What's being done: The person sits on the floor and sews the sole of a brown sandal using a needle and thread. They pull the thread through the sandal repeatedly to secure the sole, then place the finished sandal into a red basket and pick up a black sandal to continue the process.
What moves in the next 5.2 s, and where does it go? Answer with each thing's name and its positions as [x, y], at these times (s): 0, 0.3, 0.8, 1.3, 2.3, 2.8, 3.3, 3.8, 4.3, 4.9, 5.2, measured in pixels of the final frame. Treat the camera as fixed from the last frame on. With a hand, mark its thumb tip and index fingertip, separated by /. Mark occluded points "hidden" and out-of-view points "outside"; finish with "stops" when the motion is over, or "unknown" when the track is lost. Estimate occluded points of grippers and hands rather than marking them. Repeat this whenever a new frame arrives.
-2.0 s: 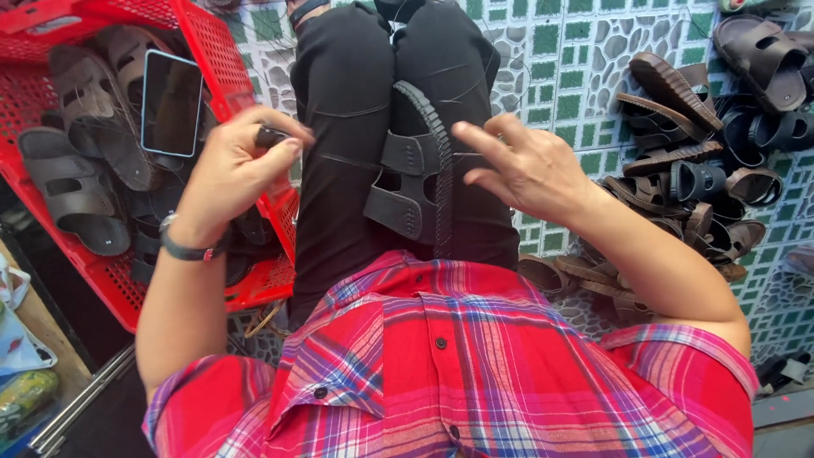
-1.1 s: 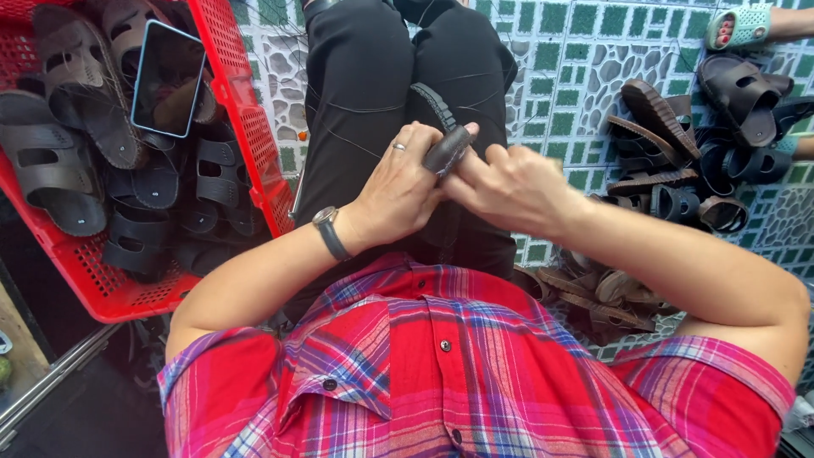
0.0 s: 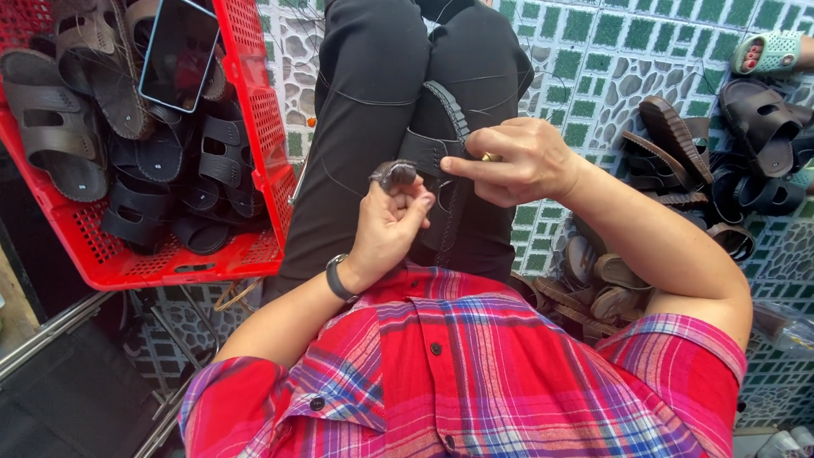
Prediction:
black sandal: [439, 165] [441, 158] [439, 151] [441, 175] [458, 177] [396, 154] [434, 186] [433, 180] stops
sewing needle awl: [488, 158] [486, 161] hidden hidden hidden hidden [495, 200] [498, 198] [514, 200] [537, 202] [493, 199]
thin dark thread: [426, 181] [448, 183] [463, 173] [447, 179] [424, 147] [415, 135] [435, 147] [457, 159] [466, 135] [454, 137] [489, 107]
left hand: [427, 196]/[419, 182] [449, 211]/[441, 193] [435, 203]/[428, 179] [416, 200]/[412, 142] [457, 173]/[504, 123] [394, 132]/[434, 87] [441, 140]/[462, 83] [448, 128]/[465, 81] [300, 33]/[321, 37] [399, 149]/[415, 103] [422, 116]/[409, 148]
right hand: [477, 165]/[446, 165] [480, 168]/[473, 166] [542, 167]/[492, 156] [456, 224]/[455, 231] [481, 183]/[485, 182] [466, 177]/[464, 178] [477, 192]/[476, 199] [480, 192]/[478, 198] [586, 227]/[568, 229] [509, 194]/[522, 163] [493, 176]/[484, 153]

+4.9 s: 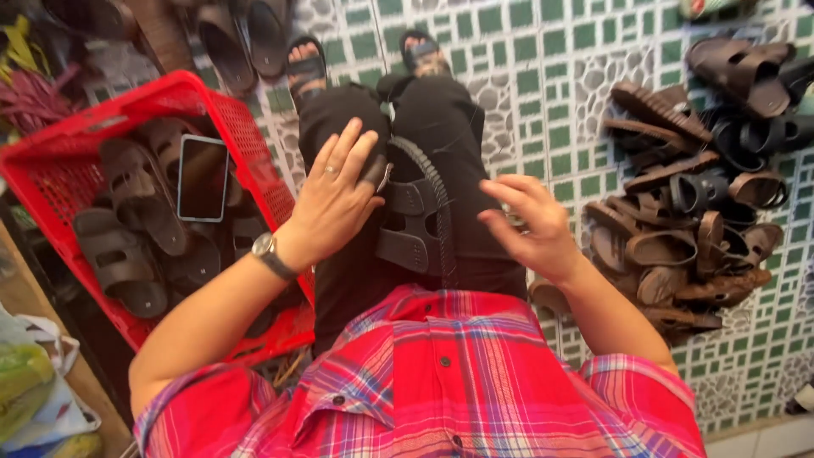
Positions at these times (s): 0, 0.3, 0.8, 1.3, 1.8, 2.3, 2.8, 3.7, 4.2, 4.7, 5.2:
black sandal: [417, 214] [419, 217] [416, 210] [433, 210] [434, 210] [424, 217] [425, 223] [396, 212] [403, 210] [406, 221] [421, 220]
sewing needle awl: [509, 214] [469, 222] [446, 204] [481, 190] [469, 196] [457, 201] [458, 207] [441, 200] [432, 196] [448, 205] [466, 215]
thin dark thread: [426, 178] [438, 149] [369, 159] [363, 158] [363, 161] [422, 182] [438, 183] [438, 135] [427, 149] [463, 195] [436, 116]
left hand: [382, 202]/[381, 162] [381, 174]/[380, 201] [329, 78]/[350, 105] [442, 215]/[430, 167] [447, 206]/[435, 178] [380, 186]/[371, 187] [422, 184]/[405, 178] [353, 169]/[354, 180] [350, 169]/[400, 150] [198, 139]/[208, 131] [396, 164]/[396, 184]
right hand: [484, 213]/[484, 185] [464, 203]/[449, 186] [448, 207]/[429, 175] [477, 194]/[449, 186] [463, 206]/[447, 192] [466, 214]/[459, 196] [464, 217]/[457, 196] [489, 230]/[457, 211] [446, 205]/[440, 190] [692, 139]/[687, 129] [459, 188]/[447, 176]

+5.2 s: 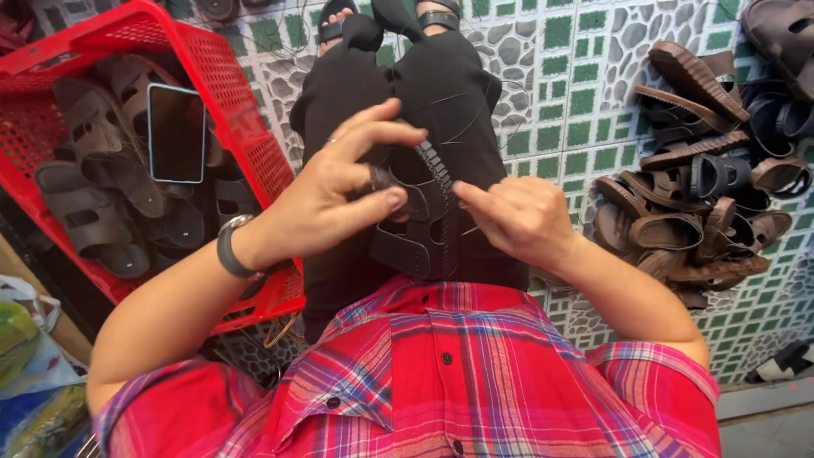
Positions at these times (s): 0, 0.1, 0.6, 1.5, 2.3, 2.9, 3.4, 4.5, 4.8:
sewing needle awl: [473, 230] [463, 233] [499, 211] [465, 199] [465, 200] [465, 201] hidden [483, 202] [465, 236]
thin dark thread: [452, 134] [459, 131] [456, 129] [440, 176] [477, 181] [477, 185] [482, 191] [462, 134] [460, 135]
left hand: [399, 189]/[398, 206] [440, 183]/[432, 214] [407, 205]/[398, 138] [414, 191]/[399, 185] [411, 176]/[400, 168] [426, 189]/[421, 167] [411, 176]/[403, 180] [384, 178]/[361, 181] [403, 154]/[419, 179]
right hand: [468, 197]/[457, 185] [459, 204]/[446, 197] [484, 219]/[461, 201] [469, 210]/[463, 197] [599, 198]/[575, 160] [488, 218]/[467, 199] [556, 224]/[524, 189] [474, 223]/[471, 170] [472, 206]/[444, 186]

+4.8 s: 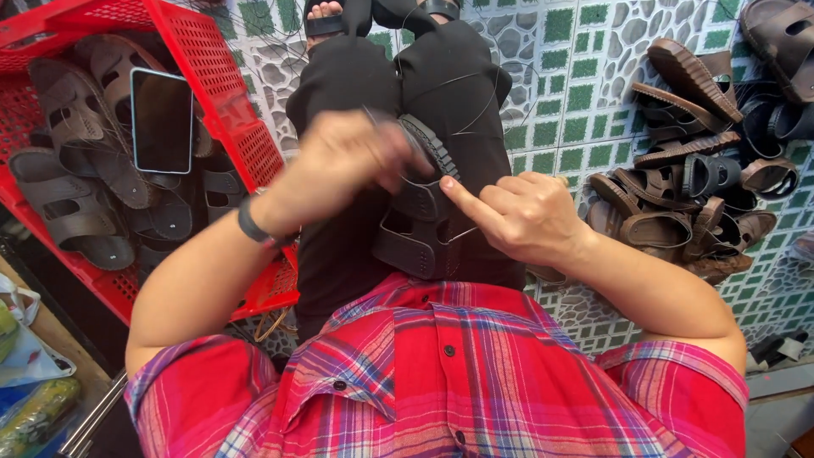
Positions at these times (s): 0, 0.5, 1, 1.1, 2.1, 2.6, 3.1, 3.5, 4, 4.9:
black sandal: [420, 206] [431, 207] [434, 195] [433, 190] [424, 208] [425, 201] [418, 209] [418, 209] [411, 201] [418, 199]
sewing needle awl: [464, 234] [500, 199] [464, 185] [466, 183] [460, 197] [480, 203] [501, 209] [520, 215] [462, 216] [456, 191]
thin dark thread: [464, 130] [463, 128] [351, 159] [351, 159] [441, 176] [453, 211] [478, 221] [418, 181] [393, 169] [463, 118]
left hand: [405, 149]/[421, 175] [436, 224]/[427, 164] [463, 202]/[455, 180] [466, 212]/[454, 175] [418, 185]/[419, 161] [391, 147]/[415, 151] [348, 173]/[352, 168] [370, 188]/[361, 156] [354, 55]/[366, 77] [416, 202]/[399, 170]
right hand: [472, 203]/[444, 182] [491, 206]/[462, 191] [482, 205]/[461, 188] [468, 201]/[460, 190] [464, 206]/[465, 184] [505, 259]/[459, 240] [578, 244]/[570, 246] [507, 214]/[512, 179] [468, 177]/[436, 168] [458, 197]/[461, 184]

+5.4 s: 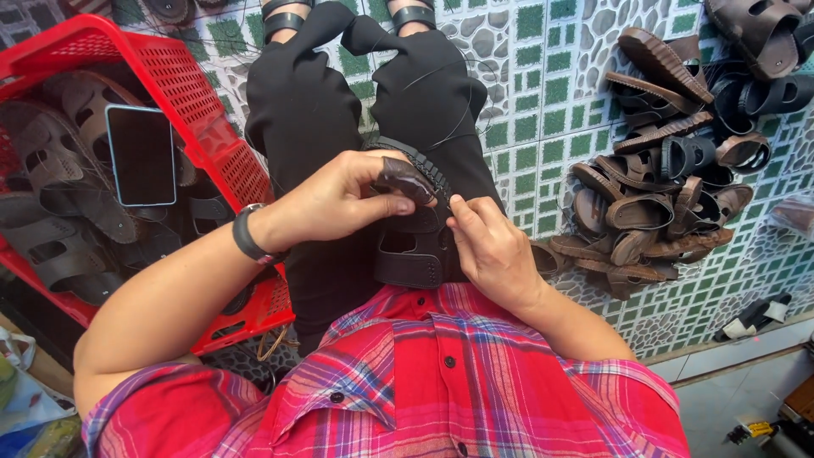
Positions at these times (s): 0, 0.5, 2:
black sandal: [413, 223] [411, 237] [398, 213]
sewing needle awl: [449, 210] hidden [503, 219]
thin dark thread: [445, 140] hidden [406, 186]
left hand: [414, 201]/[422, 199] [397, 201]/[401, 179] [351, 176]/[344, 166]
right hand: [453, 221]/[451, 201] [484, 228]/[466, 195] [501, 213]/[497, 176]

